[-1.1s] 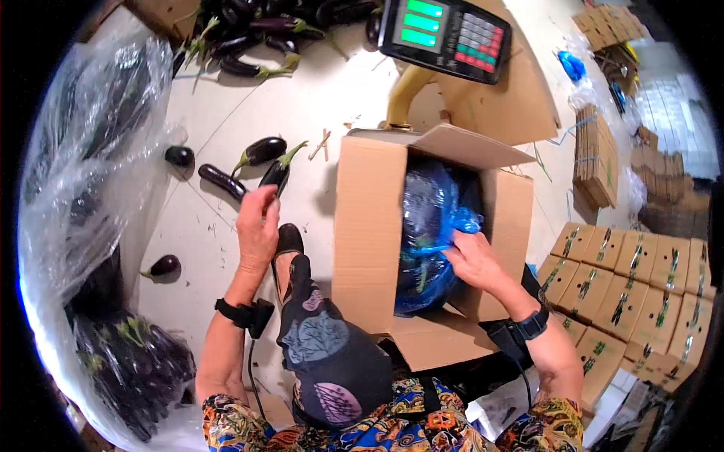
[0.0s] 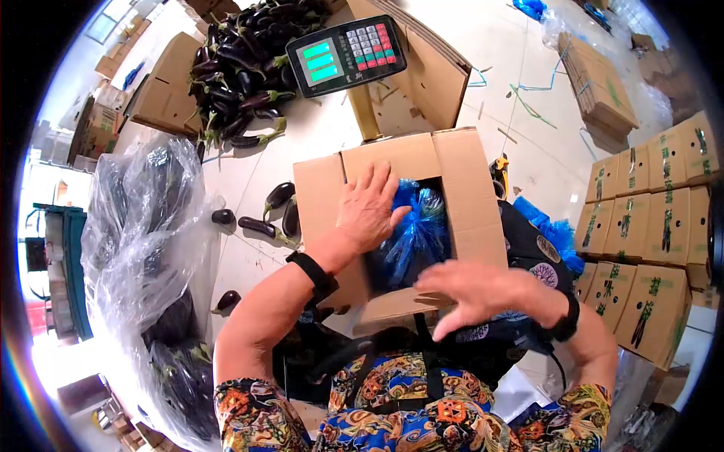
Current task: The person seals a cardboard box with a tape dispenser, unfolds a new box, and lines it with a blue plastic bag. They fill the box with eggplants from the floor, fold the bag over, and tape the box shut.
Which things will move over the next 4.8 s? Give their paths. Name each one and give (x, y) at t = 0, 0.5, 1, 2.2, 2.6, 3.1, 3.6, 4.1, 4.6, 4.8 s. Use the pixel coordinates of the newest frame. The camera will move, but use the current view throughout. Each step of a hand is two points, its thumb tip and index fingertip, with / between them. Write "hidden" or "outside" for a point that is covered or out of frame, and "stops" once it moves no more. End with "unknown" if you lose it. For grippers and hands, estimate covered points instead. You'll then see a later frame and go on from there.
brown cardboard box: (398, 226) (394, 214) (373, 217) (389, 215) (395, 215) (393, 217) (398, 216) (396, 214) stops
yellow tape dispenser: (499, 177) (499, 177) (499, 177) (499, 177) (499, 177) (499, 177) (499, 177) (495, 183) (522, 151) (520, 139)
left hand: (403, 207)/(392, 175) (416, 219)/(398, 181) (402, 218)/(404, 192) (368, 186)/(364, 159) (380, 176)/(377, 148) (388, 175)/(377, 142) (393, 172)/(385, 141) (385, 158)/(379, 133) (391, 156)/(379, 137) (391, 155)/(379, 139)
right hand: (434, 315)/(425, 279) (452, 230)/(468, 199) (419, 250)/(421, 217) (412, 234)/(413, 207) (416, 233)/(418, 203) (417, 239)/(419, 207) (518, 211)/(522, 201) (493, 194)/(507, 193) (524, 159)/(516, 149) (529, 144)/(516, 134)

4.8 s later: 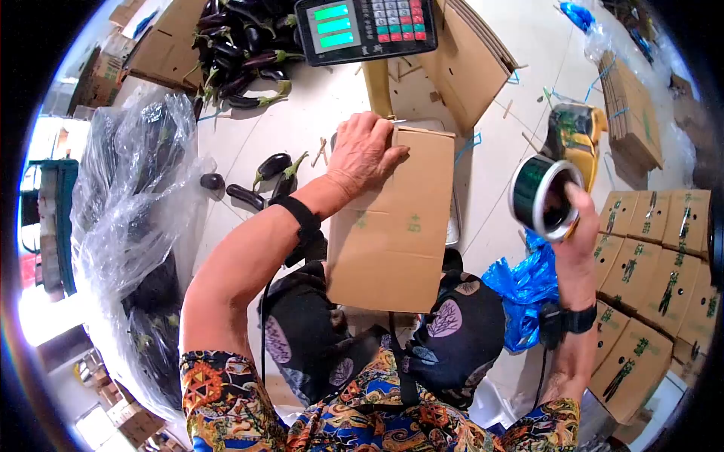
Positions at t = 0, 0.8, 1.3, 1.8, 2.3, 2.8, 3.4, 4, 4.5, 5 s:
yellow tape dispenser: (559, 172) (377, 207) (365, 211) (343, 212) (419, 198) (421, 246) (406, 237) (386, 233) (352, 221) (358, 218)
left hand: (402, 153)/(390, 130) (385, 145)/(374, 125) (305, 199)/(329, 208) (311, 201)/(320, 209) (256, 208)/(261, 215) (309, 188)/(329, 175) (274, 195)/(353, 182) (328, 199)/(337, 201) (294, 187)/(303, 188) (264, 193)/(269, 194)
right hand: (569, 185)/(556, 165) (385, 242)/(394, 192) (379, 245)/(381, 195) (366, 241)/(363, 190) (445, 227)/(457, 191) (460, 278)/(477, 222) (432, 283)/(448, 215) (418, 271)/(421, 206) (386, 254)/(384, 199) (394, 247)/(390, 193)

